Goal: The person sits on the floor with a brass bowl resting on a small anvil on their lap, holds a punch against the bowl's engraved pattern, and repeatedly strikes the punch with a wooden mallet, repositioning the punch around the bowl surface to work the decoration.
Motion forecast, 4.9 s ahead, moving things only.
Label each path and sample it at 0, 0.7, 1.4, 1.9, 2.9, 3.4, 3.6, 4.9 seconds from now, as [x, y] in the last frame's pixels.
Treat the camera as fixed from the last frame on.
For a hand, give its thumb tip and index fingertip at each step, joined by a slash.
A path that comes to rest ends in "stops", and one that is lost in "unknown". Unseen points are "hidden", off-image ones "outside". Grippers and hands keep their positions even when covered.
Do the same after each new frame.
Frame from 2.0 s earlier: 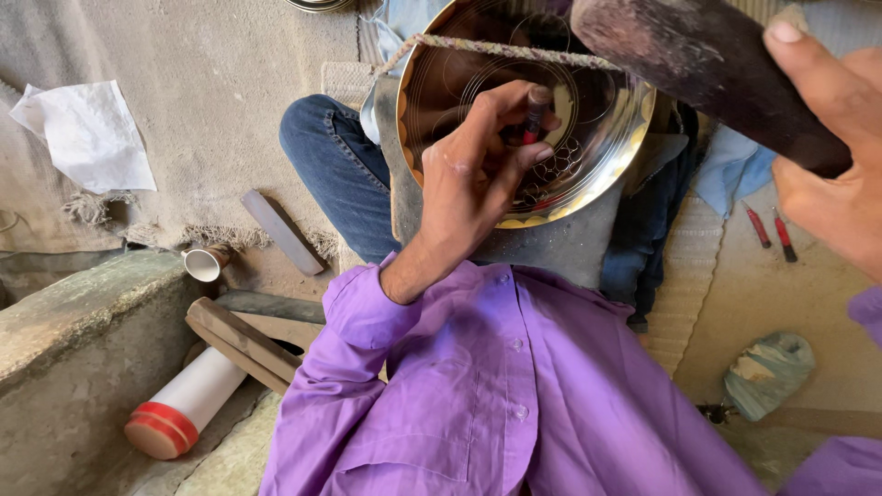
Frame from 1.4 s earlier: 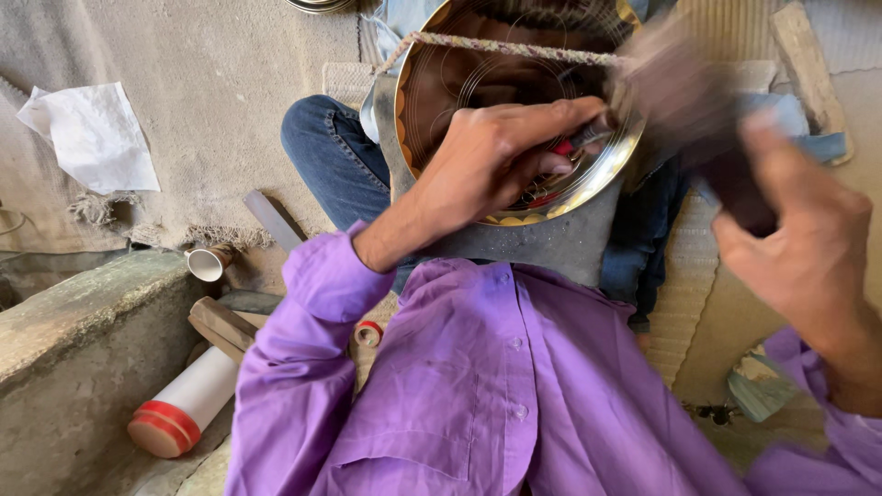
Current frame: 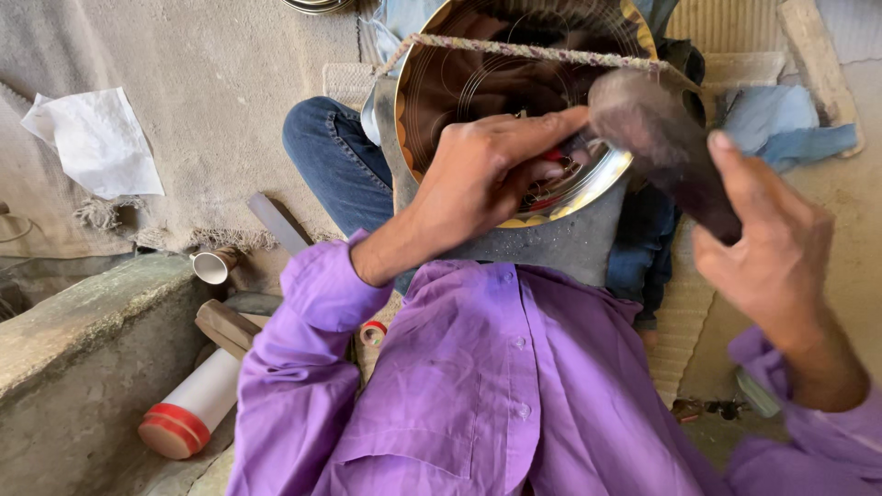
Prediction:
dark wooden mallet: [668, 149] [660, 78] [826, 224] [671, 226] [717, 269] [657, 167] [646, 131] [612, 70]
metal punch with red band: [565, 149] [511, 132] [572, 152] [588, 204] [575, 215] [553, 156] [534, 142] [485, 145]
left hand: [537, 171]/[591, 105] [528, 151]/[503, 102] [564, 180]/[595, 112] [558, 220]/[630, 189] [545, 224]/[618, 215] [531, 181]/[573, 121] [523, 165]/[539, 98] [504, 159]/[474, 121]
right hand: [700, 213]/[763, 122] [752, 142]/[684, 41] [744, 211]/[816, 169] [659, 275]/[729, 241] [643, 262]/[699, 257] [675, 229]/[723, 159] [709, 193]/[721, 98] [740, 131]/[648, 46]

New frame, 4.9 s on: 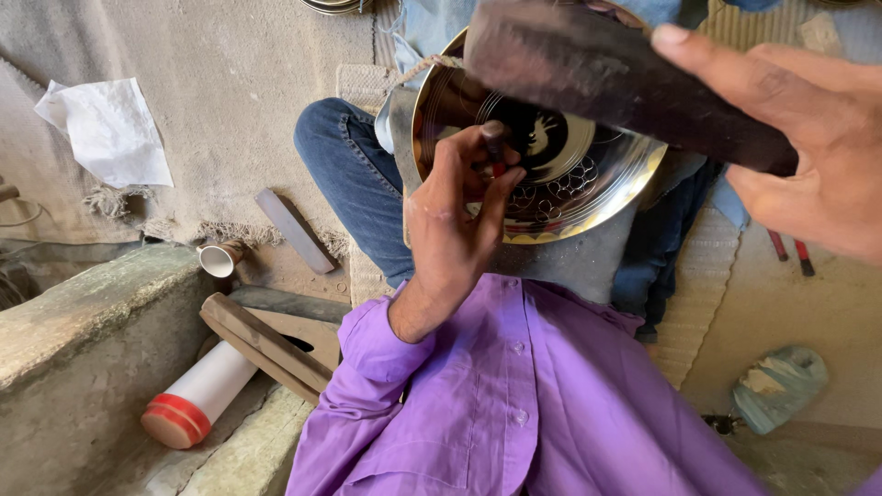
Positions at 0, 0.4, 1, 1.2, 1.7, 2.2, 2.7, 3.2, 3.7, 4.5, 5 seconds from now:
dark wooden mallet: [627, 85] [649, 120] [691, 242] [711, 265] [720, 258] [652, 157] [636, 82] [651, 73] [668, 170] [728, 259] [643, 255]
metal punch with red band: [496, 154] [516, 150] [577, 195] [574, 212] [569, 211] [524, 140] [476, 142] [501, 138] [549, 164] [572, 211] [568, 214]
left hand: [514, 169]/[486, 130] [526, 171]/[516, 120] [554, 222]/[616, 182] [542, 230]/[614, 207] [544, 227]/[611, 202] [517, 167]/[521, 117] [500, 156]/[465, 110] [510, 162]/[494, 111] [546, 188]/[573, 129] [546, 228]/[617, 206] [537, 228]/[607, 215]
right hand: [752, 152]/[664, 65] [749, 187]/[696, 76] [634, 286]/[711, 246] [646, 295]/[744, 281] [640, 281]/[683, 264] [708, 214]/[729, 126] [750, 147]/[698, 51] [750, 164]/[681, 66] [710, 220]/[763, 124] [646, 286]/[746, 269] [638, 286]/[697, 271]

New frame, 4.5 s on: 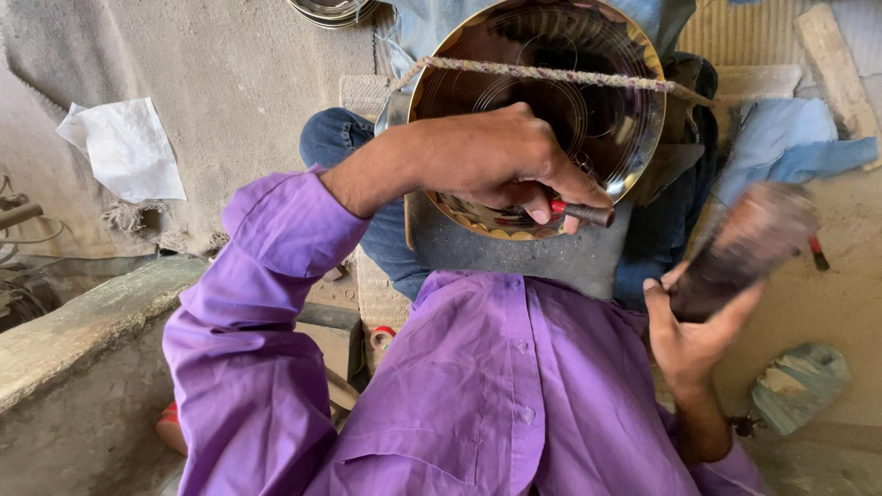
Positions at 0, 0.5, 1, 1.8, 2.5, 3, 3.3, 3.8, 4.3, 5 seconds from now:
dark wooden mallet: [737, 255] [649, 253] [687, 165] [810, 78] [797, 113] [657, 201] [743, 217] [664, 214] [753, 131] [807, 33]
metal punch with red band: [573, 209] [570, 214] [553, 158] [496, 130] [554, 154] [564, 181] [570, 182] [565, 177] [550, 106] [515, 138]
left hand: [548, 228]/[618, 203] [539, 228]/[609, 213] [537, 180]/[576, 123] [511, 151]/[490, 104] [542, 178]/[572, 117] [533, 200]/[598, 156] [544, 204]/[611, 165] [540, 195]/[606, 159] [541, 128]/[558, 73] [531, 157]/[520, 111]
right hand: [655, 286]/[756, 264] [646, 286]/[705, 268] [677, 238]/[729, 158] [723, 149]/[737, 126] [714, 197]/[767, 114] [660, 257]/[709, 201] [657, 263]/[767, 219] [654, 259]/[724, 210] [635, 206]/[752, 131] [682, 115]/[791, 35]

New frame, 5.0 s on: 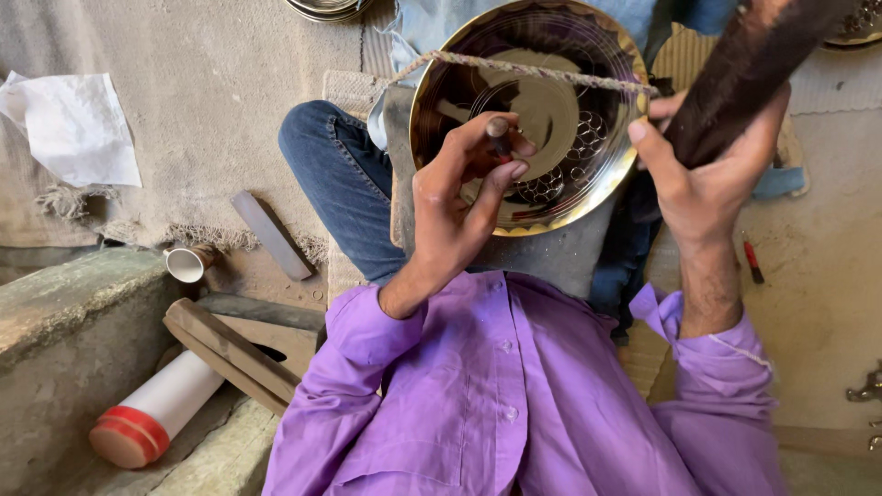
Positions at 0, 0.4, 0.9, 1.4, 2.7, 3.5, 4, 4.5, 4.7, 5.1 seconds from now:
dark wooden mallet: [751, 72] [753, 94] [712, 77] [750, 211] [718, 240] [656, 168] [653, 98] [705, 64] [567, 134] [593, 110]
metal punch with red band: [499, 143] [491, 115] [501, 106] [535, 161] [564, 214] [537, 177] [448, 173] [450, 183] [458, 190] [482, 167]
left hand: [512, 164]/[505, 118] [501, 132]/[497, 87] [503, 122]/[507, 74] [539, 188]/[552, 122] [547, 233]/[608, 196] [520, 200]/[552, 132] [475, 186]/[441, 151] [478, 189]/[438, 161] [480, 185]/[439, 158] [497, 187]/[474, 140]
right hand: [646, 136]/[738, 73] [625, 165]/[708, 108] [621, 161]/[684, 96] [624, 225]/[681, 196] [652, 270]/[723, 232] [661, 240]/[696, 148] [658, 183]/[687, 78] [658, 113]/[666, 57] [687, 141]/[592, 92] [703, 153]/[603, 82]

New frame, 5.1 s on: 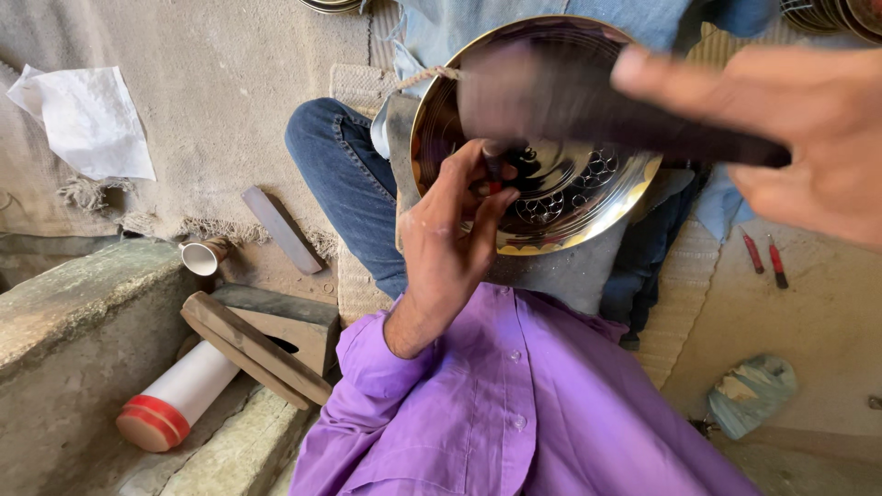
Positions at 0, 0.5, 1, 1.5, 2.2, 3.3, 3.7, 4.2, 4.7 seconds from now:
dark wooden mallet: [613, 110] [623, 126] [690, 175] [670, 225] [614, 91] [636, 97] [708, 122] [659, 237] [759, 307]
metal punch with red band: [493, 171] [512, 166] [562, 197] [565, 212] [480, 172] [504, 169] [554, 176] [577, 219] [573, 229]
left hand: [508, 191]/[485, 143] [519, 194]/[513, 135] [545, 223]/[592, 168] [544, 234]/[603, 191] [498, 189]/[473, 149] [522, 190]/[499, 145] [549, 206]/[566, 147] [556, 243]/[610, 203] [544, 247]/[610, 221]
right hand: [731, 158]/[625, 82] [716, 189]/[655, 80] [684, 241]/[738, 164] [659, 275]/[704, 219] [719, 170]/[652, 77] [759, 173]/[657, 99] [724, 230]/[725, 114] [657, 280]/[703, 227] [666, 296]/[788, 297]

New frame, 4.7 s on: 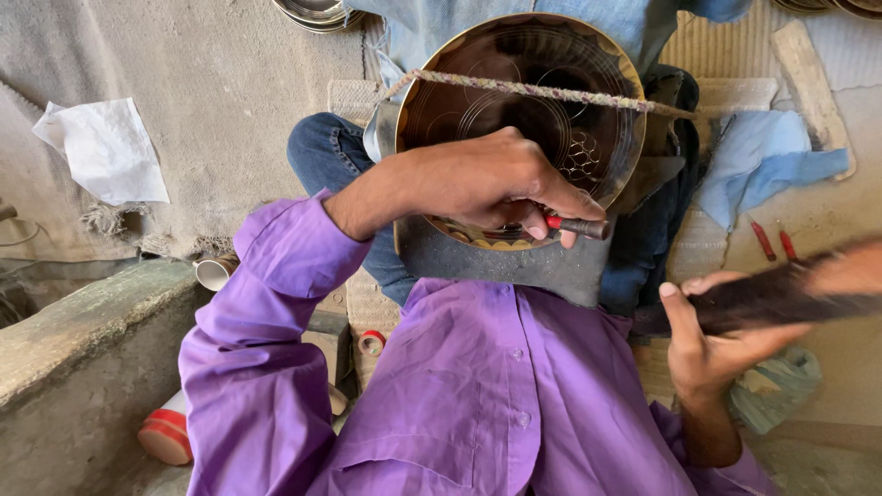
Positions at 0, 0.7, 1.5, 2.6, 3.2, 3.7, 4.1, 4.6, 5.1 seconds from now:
dark wooden mallet: [772, 295] [682, 177] [588, 125] [605, 109] [624, 120] [650, 153] [721, 139] [738, 41] [778, 154]
metal punch with red band: [571, 225] [550, 183] [475, 170] [508, 157] [535, 162] [536, 169] [514, 108] [474, 120] [511, 133]
left hand: [543, 244]/[607, 214] [535, 204]/[573, 152] [496, 181]/[468, 148] [519, 178]/[502, 130] [533, 191]/[537, 127] [534, 186]/[559, 142] [508, 134]/[523, 84] [496, 140]/[483, 97] [524, 168]/[510, 109]
right hand: [675, 289]/[801, 283] [678, 242]/[725, 161] [716, 167]/[616, 81] [727, 153]/[634, 46] [700, 181]/[667, 83] [680, 222]/[695, 126] [621, 206]/[715, 141] [635, 138]/[738, 56] [642, 183]/[723, 143]

